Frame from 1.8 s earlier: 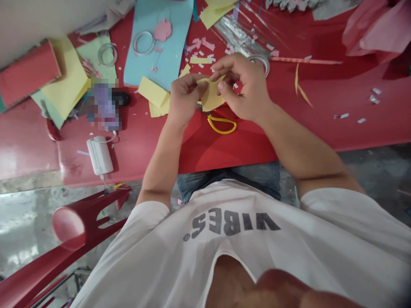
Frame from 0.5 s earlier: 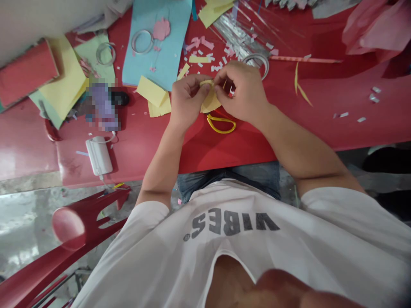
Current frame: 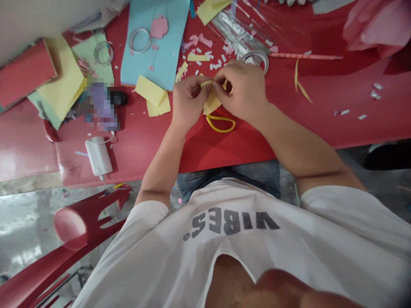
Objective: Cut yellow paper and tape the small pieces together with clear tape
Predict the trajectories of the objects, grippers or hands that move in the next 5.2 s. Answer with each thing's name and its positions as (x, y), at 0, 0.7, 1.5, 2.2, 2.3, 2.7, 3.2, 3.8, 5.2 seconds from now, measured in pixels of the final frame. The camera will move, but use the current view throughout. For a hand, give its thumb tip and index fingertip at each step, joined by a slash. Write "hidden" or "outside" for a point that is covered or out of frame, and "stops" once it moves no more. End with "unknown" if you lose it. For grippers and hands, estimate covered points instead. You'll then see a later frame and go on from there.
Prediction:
yellow paper piece: (213, 99) (217, 96) (219, 107) (221, 103) stops
thin tape roll: (255, 63) (255, 63) (244, 52) (226, 73) (226, 67) (229, 64) (226, 65) (247, 56) (257, 53)
small piece of tape: hidden hidden hidden hidden hidden hidden hidden (204, 66) (226, 66)
left hand: (213, 84)/(215, 83) (205, 84)/(205, 87) (211, 91)/(210, 72) (215, 87)/(209, 66) unknown
right hand: (215, 84)/(213, 89) (246, 44)/(242, 48) (241, 71)/(242, 68) (218, 79)/(227, 83) (218, 82)/(227, 85) (215, 85)/(227, 88) (217, 81)/(228, 92) (238, 60)/(237, 46) (233, 73)/(253, 55)

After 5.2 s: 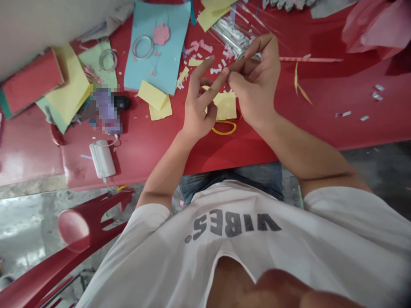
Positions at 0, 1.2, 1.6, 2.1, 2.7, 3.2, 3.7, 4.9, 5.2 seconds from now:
small piece of tape: (226, 71) (212, 69) (217, 74) (211, 65) (221, 76) (223, 68) (223, 64) (211, 90) hidden
left hand: (214, 96)/(217, 85) (207, 99)/(213, 71) (209, 99)/(217, 75) (205, 99)/(210, 66) (212, 103)/(222, 78) (218, 107)/(224, 71) (221, 109)/(225, 69) (214, 96)/(206, 95) (215, 93)/(205, 90)
right hand: (232, 78)/(252, 60) (231, 65)/(221, 58) (225, 76)/(219, 80) (223, 77)/(221, 79) (225, 85)/(226, 84) (225, 82)/(230, 83) (226, 76)/(227, 84) (211, 94)/(212, 74) (215, 88)/(216, 78)

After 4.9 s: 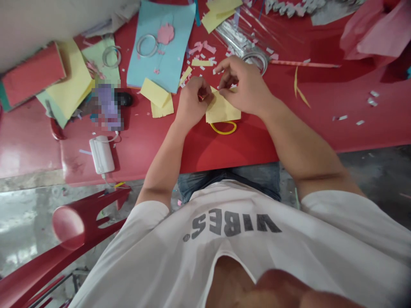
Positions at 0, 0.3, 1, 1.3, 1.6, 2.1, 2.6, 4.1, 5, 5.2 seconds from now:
yellow paper piece: (223, 107) (221, 100) (218, 98) (217, 99) (215, 100) (215, 100) (214, 100) (217, 98) (218, 114) (220, 116)
left hand: (216, 96)/(208, 94) (217, 93)/(207, 89) (211, 94)/(212, 90) (213, 92)/(212, 90) (213, 93)/(213, 89) (209, 94)/(214, 90) (214, 90)/(213, 86) (201, 93)/(203, 83) (209, 100)/(214, 91) (213, 102)/(215, 93)
right hand: (214, 93)/(215, 73) (218, 87)/(220, 77) (216, 94)/(225, 90) (219, 97)/(223, 91) (221, 99)/(221, 90) (221, 95)/(219, 89) (216, 99)/(213, 93) unknown

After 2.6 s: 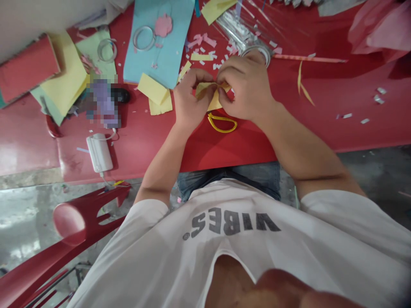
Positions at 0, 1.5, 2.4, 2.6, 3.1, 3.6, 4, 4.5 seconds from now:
yellow paper piece: (214, 97) (215, 97) (217, 120) (220, 125) (228, 132) (227, 155) stops
thin tape roll: (257, 56) (257, 56) (257, 56) (257, 56) (254, 54) (226, 68) (232, 73) (219, 85)
left hand: (214, 87)/(213, 82) (201, 90)/(203, 79) (209, 97)/(214, 87) (213, 99)/(215, 90) (216, 101)/(215, 87) (221, 106)/(224, 72) (220, 103)/(221, 81) (220, 99)/(210, 70)

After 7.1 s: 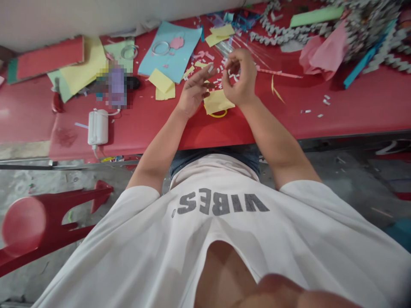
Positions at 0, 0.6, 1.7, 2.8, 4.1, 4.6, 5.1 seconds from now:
small piece of tape: (211, 68) (213, 78) (213, 79) (216, 75) (213, 72) (215, 70) (217, 69)
left hand: (205, 91)/(211, 67) (204, 91)/(215, 82) (206, 95)/(217, 83) (205, 94)/(218, 73) unknown
right hand: (227, 69)/(221, 59) (217, 80)/(213, 82) (217, 81)/(212, 85) (217, 79)/(219, 81) (212, 74)/(218, 82) (219, 69)/(221, 81) (218, 69)/(219, 79)

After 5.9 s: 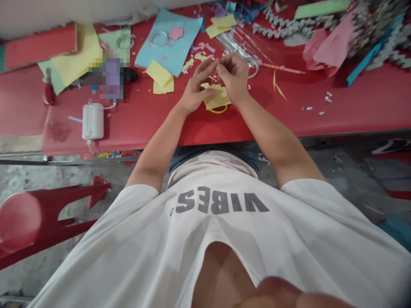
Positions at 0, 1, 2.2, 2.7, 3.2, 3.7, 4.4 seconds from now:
small piece of tape: (218, 61) (218, 62) (217, 65) (216, 73) (211, 74) (212, 76) (213, 78)
left hand: (212, 94)/(217, 62) (213, 91)/(218, 63) (210, 91)/(219, 67) (202, 81)/(219, 74) (189, 72)/(213, 76) (191, 71)/(216, 79) (194, 70)/(211, 83)
right hand: (218, 65)/(220, 68) (219, 67)/(220, 70) (216, 66)/(220, 65) (220, 61)/(217, 75) (213, 77)/(211, 77) (216, 72)/(213, 79) (215, 69)/(214, 79)

